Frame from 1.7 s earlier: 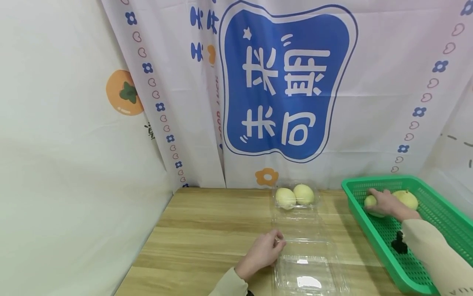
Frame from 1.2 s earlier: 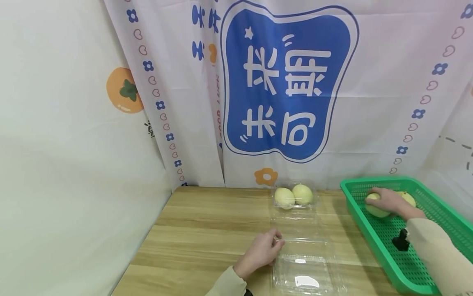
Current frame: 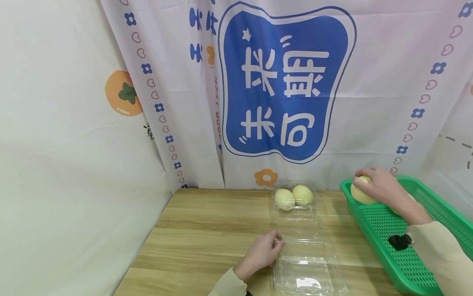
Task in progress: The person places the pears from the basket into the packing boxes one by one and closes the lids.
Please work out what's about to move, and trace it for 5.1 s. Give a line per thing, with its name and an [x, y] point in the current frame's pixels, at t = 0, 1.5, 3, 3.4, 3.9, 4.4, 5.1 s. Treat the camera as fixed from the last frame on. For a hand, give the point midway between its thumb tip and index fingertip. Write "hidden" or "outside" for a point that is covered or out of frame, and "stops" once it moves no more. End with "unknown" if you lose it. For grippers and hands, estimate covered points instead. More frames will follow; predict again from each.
yellow pear: [364, 190] [334, 223] [324, 261] [323, 268] [323, 273] [323, 277] [314, 268]
right hand: [346, 178] [315, 214] [300, 251] [298, 258] [299, 265] [296, 270] [301, 252]

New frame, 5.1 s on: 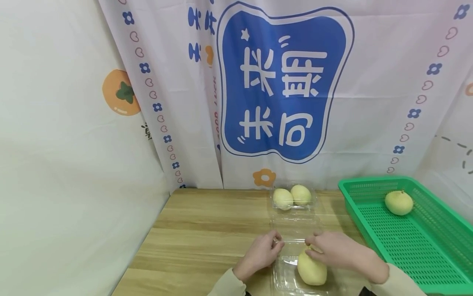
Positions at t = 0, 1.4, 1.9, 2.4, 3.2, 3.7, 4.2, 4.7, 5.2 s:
right hand: [300, 251] [323, 227] [329, 211] [333, 203] [345, 195] [353, 193] [359, 192] [363, 194] [366, 194]

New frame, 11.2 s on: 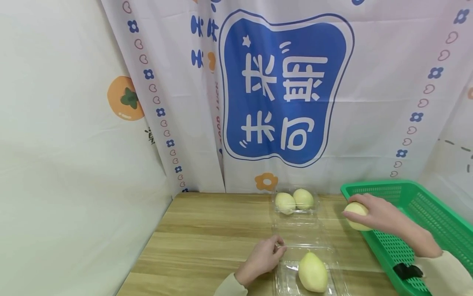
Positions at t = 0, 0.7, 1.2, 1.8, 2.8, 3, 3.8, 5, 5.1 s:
yellow pear: [358, 216] [344, 224] [327, 234] [313, 247] [296, 268] [296, 271] [296, 280] [291, 273] [291, 273]
right hand: [338, 209] [325, 215] [308, 227] [294, 241] [277, 265] [278, 269] [277, 277] [299, 248] [302, 244]

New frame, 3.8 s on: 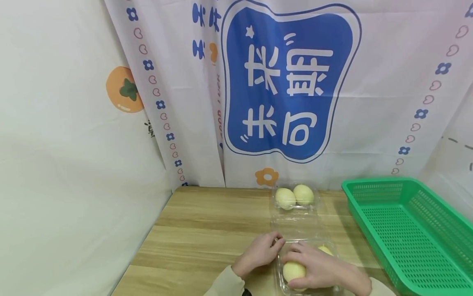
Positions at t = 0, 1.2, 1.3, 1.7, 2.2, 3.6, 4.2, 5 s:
yellow pear: [324, 255] [324, 255] [324, 255] [324, 255] [324, 255] [318, 270] stops
left hand: [278, 241] [275, 239] [275, 239] [271, 231] [268, 231] [269, 238] [267, 241] [266, 235]
right hand: [277, 273] [299, 244] [302, 240] [311, 232] [315, 228] [315, 233] stops

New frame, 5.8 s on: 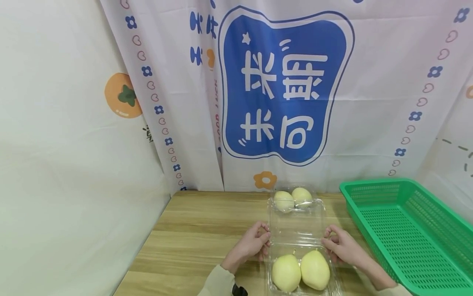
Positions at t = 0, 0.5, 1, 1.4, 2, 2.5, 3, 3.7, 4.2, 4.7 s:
yellow pear: [315, 270] [314, 267] [312, 264] [311, 260] stops
yellow pear: [286, 273] [285, 270] [284, 265] [284, 261] stops
left hand: [264, 233] [264, 231] [262, 229] [262, 225] [260, 223] [262, 226] [263, 229] [263, 233] [263, 236] [264, 238]
right hand: [316, 240] [316, 239] [316, 239] [316, 239] [317, 235] [317, 232] [317, 230] [315, 234] stops

